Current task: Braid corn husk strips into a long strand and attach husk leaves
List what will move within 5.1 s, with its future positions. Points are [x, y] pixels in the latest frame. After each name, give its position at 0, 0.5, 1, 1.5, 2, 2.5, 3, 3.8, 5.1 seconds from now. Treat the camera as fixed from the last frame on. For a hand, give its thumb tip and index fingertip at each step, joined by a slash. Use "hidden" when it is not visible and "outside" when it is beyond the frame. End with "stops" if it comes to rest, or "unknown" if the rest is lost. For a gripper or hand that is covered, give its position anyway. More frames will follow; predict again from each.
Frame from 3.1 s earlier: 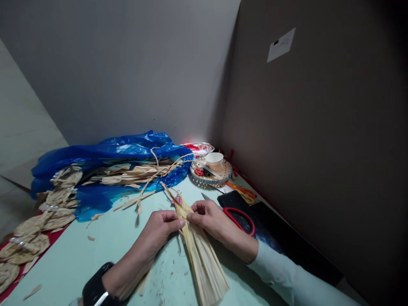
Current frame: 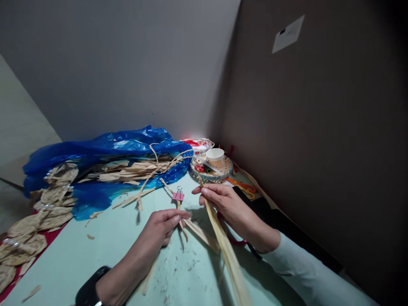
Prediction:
wide corn husk leaf: [267, 176] [255, 184] stops
narrow corn husk strip: [224, 245] [210, 263] [204, 263] [194, 270] [190, 269] [190, 274] [201, 267] hidden hidden
left hand: [188, 215]/[191, 218] [185, 212]/[178, 207] [185, 213]/[181, 215] [185, 212]/[179, 215] [184, 217]/[182, 218] [185, 217]/[183, 223] [185, 214]/[182, 220] [183, 218]/[180, 232] [192, 216]/[188, 230]
right hand: [200, 188]/[197, 200] [188, 217]/[190, 227] [188, 217]/[191, 227] [187, 220]/[192, 230] [191, 224]/[198, 239] [182, 226]/[182, 243] [185, 217]/[188, 224] [185, 218]/[185, 228] [187, 218]/[186, 232]

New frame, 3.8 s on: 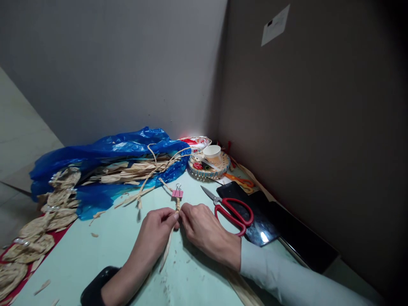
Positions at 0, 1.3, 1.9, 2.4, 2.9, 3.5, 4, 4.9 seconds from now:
left hand: [181, 214]/[179, 227] [189, 212]/[185, 225] [185, 215]/[180, 229] [184, 213]/[175, 229] [189, 218]/[185, 229] [183, 219]/[184, 235] [190, 242]/[197, 245] [190, 219]/[179, 237]
right hand: [183, 214]/[184, 224] [185, 214]/[184, 227] [190, 217]/[192, 231] [182, 225]/[188, 244] [182, 219]/[185, 231] [186, 220]/[189, 234] [184, 221]/[193, 232] [197, 223]/[198, 236]

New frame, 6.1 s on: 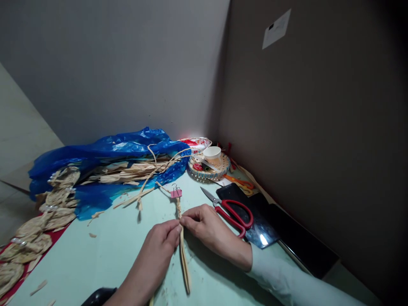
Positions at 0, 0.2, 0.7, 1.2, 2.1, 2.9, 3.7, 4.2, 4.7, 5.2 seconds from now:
left hand: [185, 225]/[179, 241] [181, 224]/[177, 242] [184, 235]/[191, 243] [191, 219]/[186, 229] [186, 222]/[183, 234] [181, 224]/[179, 233] [186, 224]/[180, 224] [181, 228]/[179, 237] [183, 251]/[190, 245] [175, 213]/[181, 225]
right hand: [183, 219]/[191, 234] [187, 221]/[187, 237] [182, 223]/[189, 238] [182, 221]/[183, 235] [187, 250]/[181, 254] [182, 240]/[182, 252] [182, 228]/[185, 247] [182, 226]/[183, 245] [182, 228]/[191, 242] [183, 223]/[187, 240]

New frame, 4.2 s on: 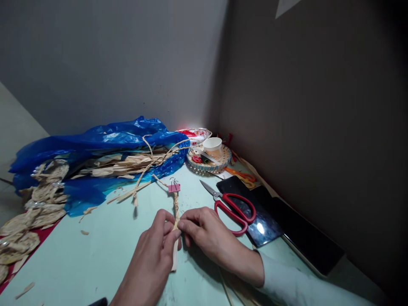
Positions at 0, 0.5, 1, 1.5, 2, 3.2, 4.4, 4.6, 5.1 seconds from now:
left hand: [180, 224]/[178, 234] [182, 248]/[190, 242] [173, 210]/[180, 222] [188, 223]/[182, 235] [183, 223]/[177, 242] [183, 223]/[179, 240] [179, 229]/[176, 253] [182, 230]/[179, 253] [187, 227]/[183, 238]
right hand: [181, 222]/[183, 242] [181, 225]/[191, 240] [182, 220]/[187, 238] [187, 224]/[191, 245] [191, 225]/[198, 244] [176, 236]/[186, 249] [182, 227]/[179, 246] stops

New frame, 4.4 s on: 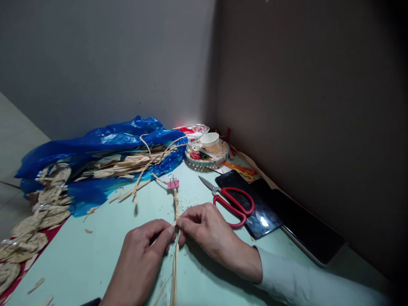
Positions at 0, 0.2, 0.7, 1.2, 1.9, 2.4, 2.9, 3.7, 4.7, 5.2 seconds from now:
wide corn husk leaf: [253, 167] [253, 167] [253, 167] [253, 167] [253, 167] [253, 167] [253, 167] [248, 154] [187, 231] [190, 231]
left hand: [176, 225]/[174, 248] [179, 225]/[177, 247] [184, 222]/[181, 233] [184, 223]/[181, 232] [179, 221]/[172, 235] [181, 219]/[177, 227] [183, 219]/[176, 232] [184, 217]/[178, 226] [184, 220]/[184, 214] [185, 218]/[183, 221]
right hand: [179, 222]/[176, 241] [179, 221]/[177, 242] [180, 222]/[176, 240] [181, 226]/[184, 246] [180, 225]/[181, 231] [180, 223]/[179, 230] [183, 213]/[185, 216] [251, 161]/[249, 164] [190, 230]/[193, 228] [187, 220]/[190, 226]

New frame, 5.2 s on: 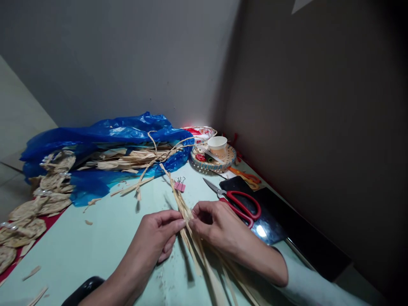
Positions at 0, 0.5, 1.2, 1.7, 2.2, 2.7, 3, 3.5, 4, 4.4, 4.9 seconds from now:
wide corn husk leaf: [194, 234] [196, 238] [195, 241] [192, 244] [189, 244] [193, 247] [245, 206] [277, 204] stops
thin corn husk strip: hidden hidden hidden hidden [389, 92] [186, 208] [256, 185] [235, 224] [199, 221] [177, 238] [190, 221]
left hand: [189, 219]/[186, 222] [191, 216]/[183, 230] [194, 220]/[188, 226] [193, 228]/[185, 232] [191, 219]/[186, 230] unknown
right hand: [192, 222]/[194, 228] [190, 223]/[193, 228] [190, 223]/[191, 228] [188, 228]/[190, 231] [339, 122]/[331, 120] [184, 216]/[183, 223] [227, 169]/[227, 177] [207, 185]/[210, 210] [188, 212]/[184, 232] [193, 246]/[183, 251] [202, 237]/[195, 238]

